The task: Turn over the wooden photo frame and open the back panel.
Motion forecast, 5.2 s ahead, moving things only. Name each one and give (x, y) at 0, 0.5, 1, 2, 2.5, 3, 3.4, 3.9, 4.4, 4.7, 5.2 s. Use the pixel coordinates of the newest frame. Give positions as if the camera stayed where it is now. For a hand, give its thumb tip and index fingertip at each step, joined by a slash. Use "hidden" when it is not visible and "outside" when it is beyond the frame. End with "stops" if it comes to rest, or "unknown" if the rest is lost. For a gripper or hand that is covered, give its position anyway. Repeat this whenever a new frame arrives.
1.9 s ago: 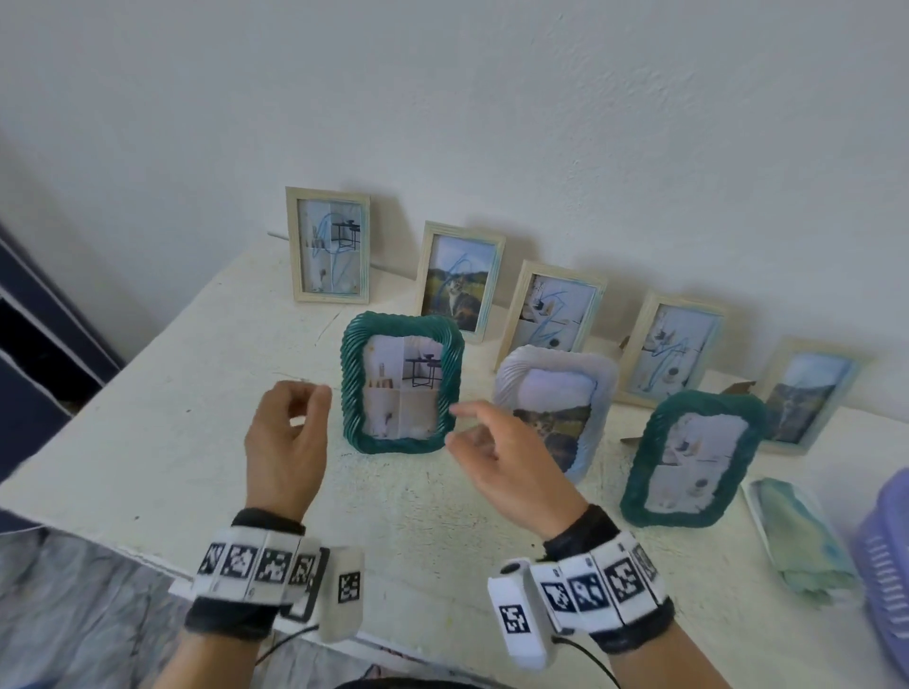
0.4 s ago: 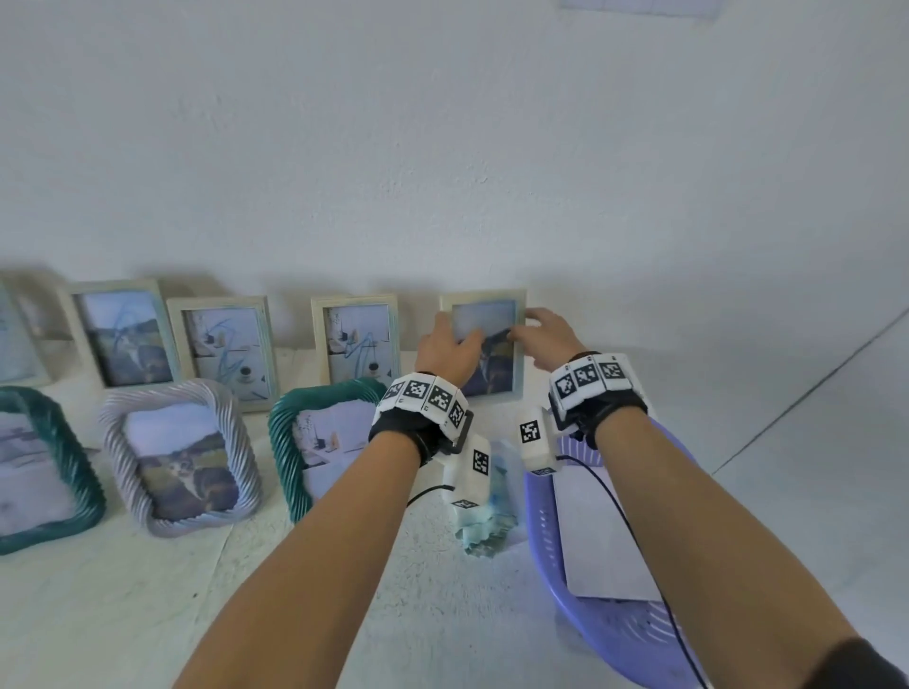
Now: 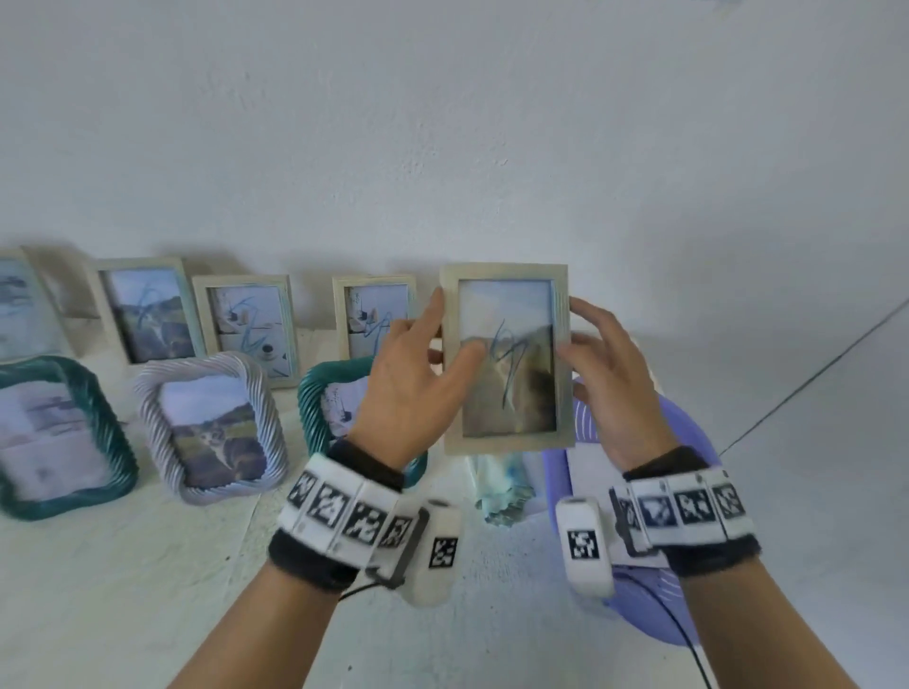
light wooden photo frame: (506, 358) (330, 597) (300, 624) (314, 621) (321, 625) (320, 623) (326, 620) (323, 623) (308, 629) (314, 624) (317, 624)
cat photo print: (506, 358) (334, 593) (304, 617) hidden hidden hidden hidden hidden hidden hidden hidden
left hand: (483, 338)/(441, 280) (350, 586)/(321, 487) (333, 600)/(320, 519) (280, 589)/(287, 582) (306, 587)/(294, 570) (302, 581)/(285, 578) stops
right hand: (561, 346)/(561, 300) (387, 567)/(419, 494) (381, 551)/(349, 539) (382, 584)/(374, 577) (372, 604)/(379, 603) (385, 605)/(382, 570) (372, 530)/(368, 504) (343, 525)/(368, 527) (306, 657)/(336, 647) outside outside

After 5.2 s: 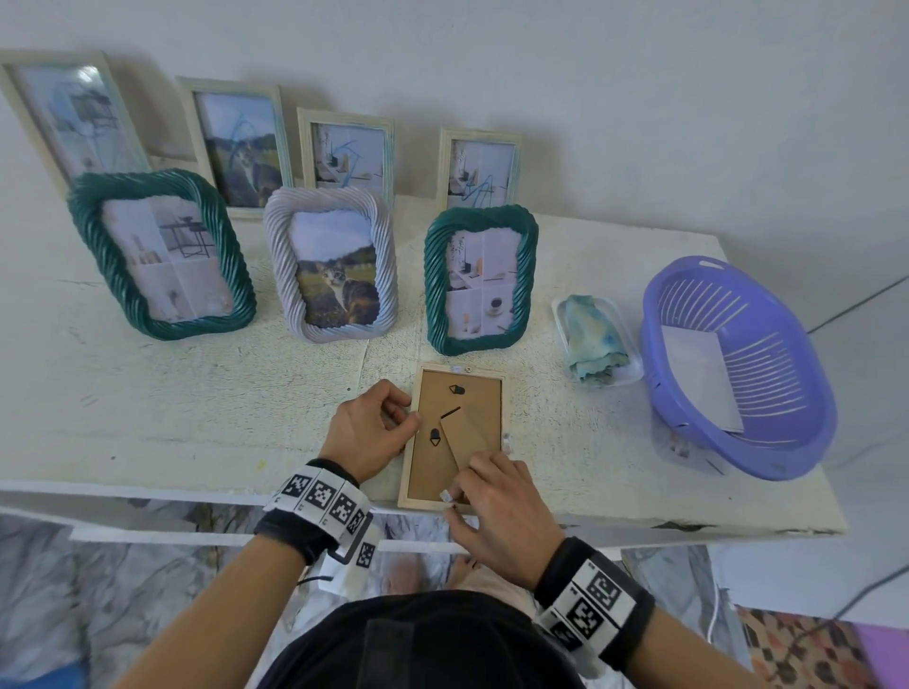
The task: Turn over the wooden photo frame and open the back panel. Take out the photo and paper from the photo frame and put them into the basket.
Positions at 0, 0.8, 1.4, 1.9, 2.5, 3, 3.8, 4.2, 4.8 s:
brown back panel with stand: (454, 438) (454, 437) (548, 437) (561, 449) stops
cat photo print: hidden hidden (457, 438) (457, 438) (452, 434) (457, 406) (453, 407) (567, 431) (700, 522)
left hand: (417, 414)/(406, 408) (409, 424)/(417, 401) (414, 433)/(418, 402) (413, 434)/(417, 401) (414, 433)/(418, 400) (418, 405)/(412, 378) (452, 380)/(463, 375) (536, 402)/(533, 374) (684, 421)/(682, 394)
right hand: (447, 508)/(458, 505) (449, 455)/(457, 432) (548, 458)/(549, 432) (460, 462)/(477, 402) (416, 488)/(449, 384) (427, 453)/(458, 358) (486, 423)/(496, 368) (604, 453)/(603, 458) (760, 554)/(755, 539)

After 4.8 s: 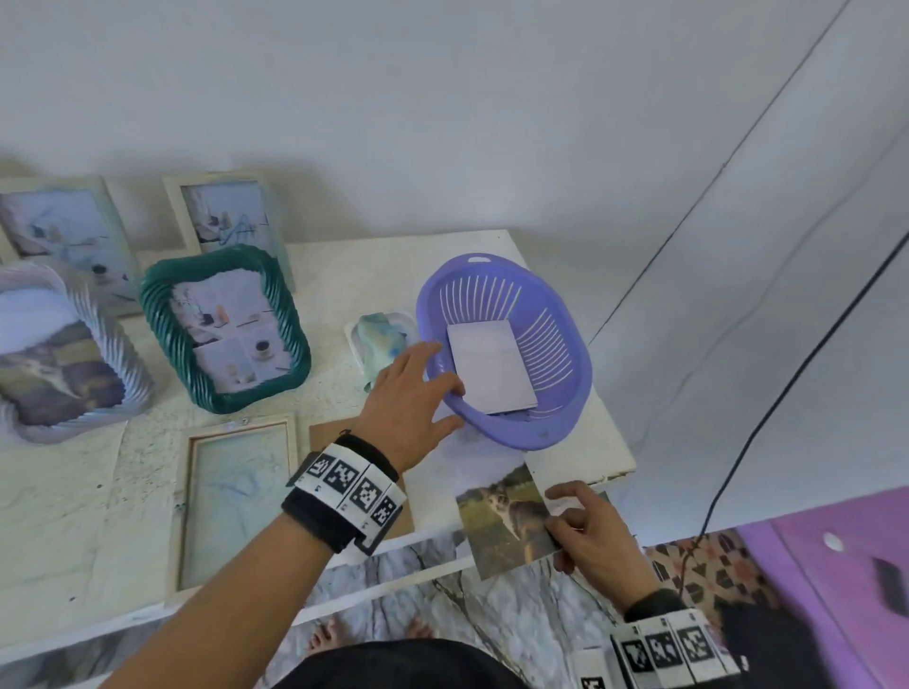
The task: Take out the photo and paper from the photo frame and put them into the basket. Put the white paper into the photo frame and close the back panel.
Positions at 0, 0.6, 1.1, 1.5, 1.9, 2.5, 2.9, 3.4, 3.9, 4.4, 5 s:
cat photo print: (500, 507) (495, 442) (495, 455) stops
white-backed photo sheet: (490, 365) (490, 365) (490, 365) (493, 374) (490, 373) (474, 293) (291, 410) (232, 467) (228, 496) (243, 504) (248, 505)
left hand: (460, 416)/(456, 390) (465, 411)/(460, 388) (466, 429)/(458, 402) (470, 424)/(458, 403) (470, 423)/(459, 403) (403, 372)/(397, 342) (248, 432)/(249, 417) (185, 487)/(178, 473) (197, 520)/(175, 454) (200, 517)/(191, 466) (211, 518)/(201, 472)
right hand: (554, 520)/(548, 507) (539, 433)/(549, 443) (614, 337)/(623, 349) (467, 349)/(475, 319) (482, 361)/(472, 305) (502, 235)/(473, 222) (344, 369)/(353, 336) (272, 489)/(289, 493) (273, 509)/(267, 433) (286, 508)/(283, 482) (294, 506)/(279, 485)

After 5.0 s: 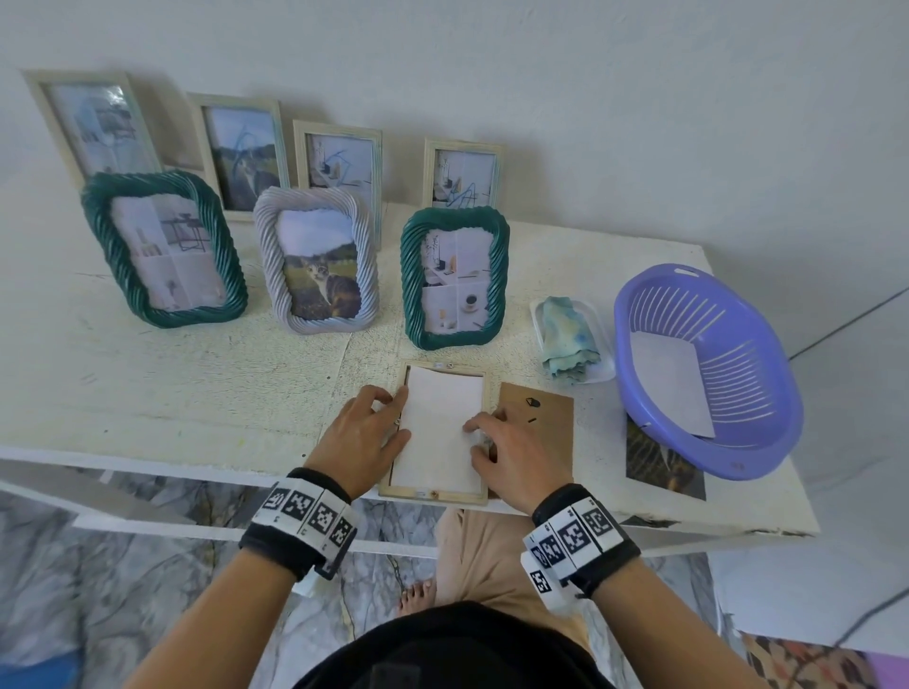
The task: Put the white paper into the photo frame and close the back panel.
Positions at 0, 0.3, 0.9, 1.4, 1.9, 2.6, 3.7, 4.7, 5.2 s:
light wooden photo frame: (439, 433) (440, 432) (452, 437) (456, 441) (461, 440) (468, 438) (468, 438) (466, 435) (460, 435)
brown back panel with stand: (537, 436) (537, 436) (539, 442) (505, 437) (462, 439) (468, 437) (468, 436) stops
left hand: (405, 431)/(402, 392) (404, 433)/(408, 402) (403, 440)/(412, 408) (415, 443)/(422, 413) (419, 440)/(422, 411) (419, 436)/(422, 409) (433, 431)/(435, 428) stops
right hand: (475, 444)/(463, 423) (476, 442)/(461, 419) (536, 448)/(550, 424) (496, 437)/(510, 405) (453, 441)/(466, 418) (516, 445)/(509, 435) (490, 411)/(501, 401) (485, 381)/(459, 368) (448, 504)/(465, 404)

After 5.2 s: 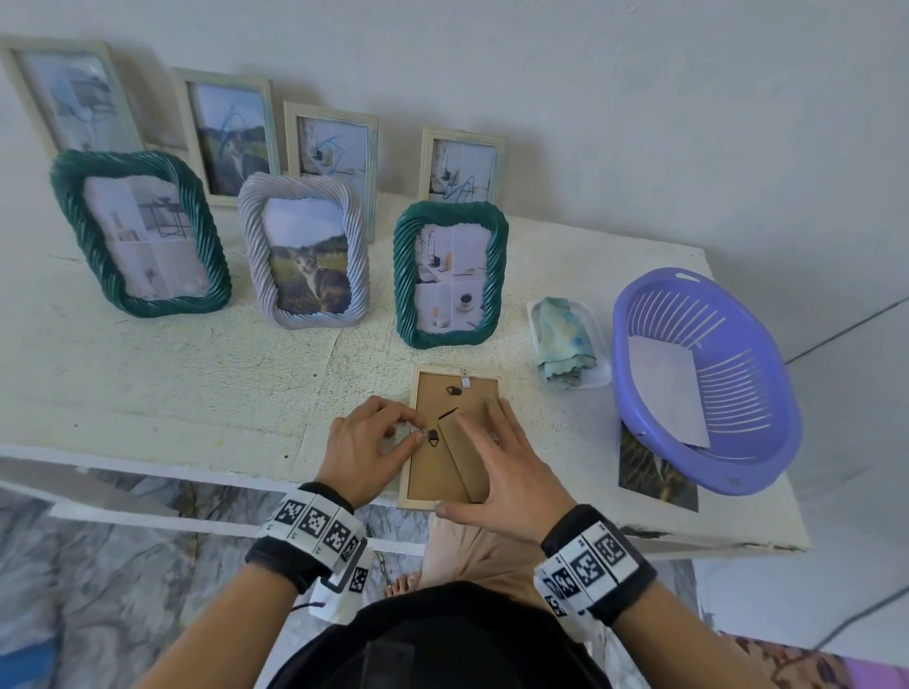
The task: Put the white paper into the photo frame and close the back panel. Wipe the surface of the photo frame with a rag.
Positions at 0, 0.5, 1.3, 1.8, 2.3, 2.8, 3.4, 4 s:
light wooden photo frame: (450, 440) (450, 439) (493, 419) (515, 424) (449, 407) (438, 408) (451, 413) (453, 408)
brown back panel with stand: (452, 439) (452, 438) (509, 428) hidden hidden hidden hidden hidden
white-backed photo sheet: hidden hidden hidden (515, 423) (449, 406) (438, 406) (448, 413) (452, 408)
green-blue rag: (562, 340) (562, 340) (562, 340) (562, 340) (557, 319) (553, 321) (470, 367) (463, 371)
left hand: (422, 434)/(423, 429) (425, 433)/(424, 428) (442, 371)/(460, 372) (457, 386)/(455, 363) (406, 366)/(402, 328) (392, 371)/(385, 329) (412, 372)/(403, 328) (412, 362)/(400, 320)
right hand: (435, 512)/(457, 408) (440, 489)/(458, 419) (517, 401)/(507, 380) (561, 414)/(549, 403) (537, 338)/(543, 314) (549, 350)/(552, 312) (461, 387)/(469, 358) (473, 381)/(460, 365)

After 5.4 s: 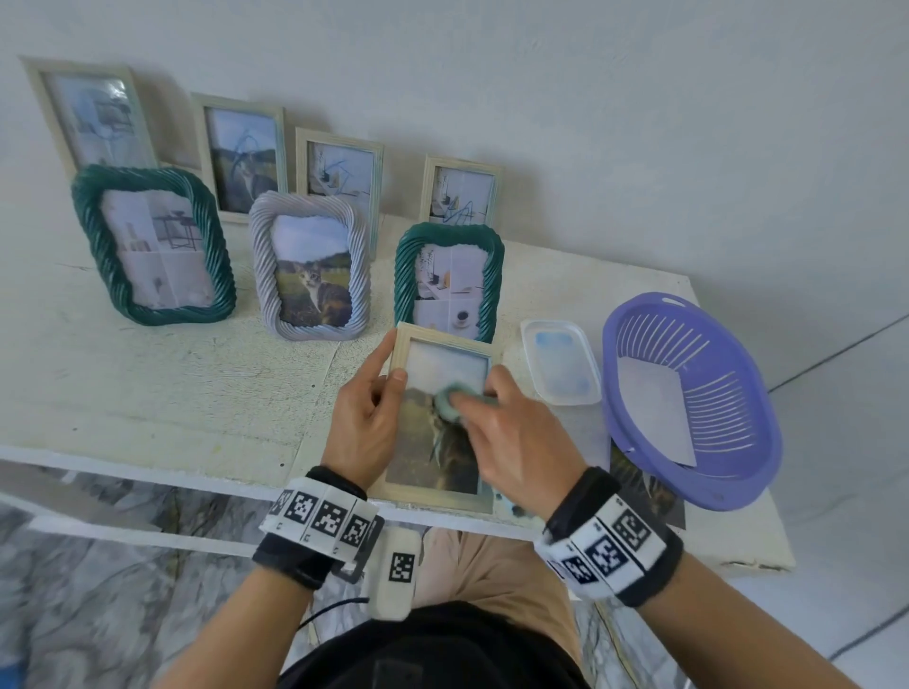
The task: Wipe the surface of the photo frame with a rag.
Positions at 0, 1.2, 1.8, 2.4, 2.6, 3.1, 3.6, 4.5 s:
light wooden photo frame: (438, 418) (451, 417) (451, 420) (442, 406) (439, 404) (445, 409) (434, 414) (450, 432)
white-backed photo sheet: (438, 418) (450, 417) (451, 420) (440, 406) (437, 404) (445, 409) (434, 412) (450, 432)
green-blue rag: (454, 402) (467, 375) (467, 374) (455, 407) (443, 419) (465, 400) (431, 457) (462, 413)
left hand: (398, 370)/(390, 328) (408, 368)/(402, 326) (413, 367)/(404, 325) (397, 357)/(391, 317) (395, 353)/(391, 313) (402, 357)/(397, 317) (392, 361)/(390, 322) (411, 375)/(406, 337)
right hand: (467, 419)/(452, 406) (474, 379)/(463, 365) (483, 379)/(465, 365) (477, 411)/(458, 399) (462, 434)/(443, 420) (484, 404)/(467, 391) (448, 465)/(430, 457) (478, 416)/(459, 403)

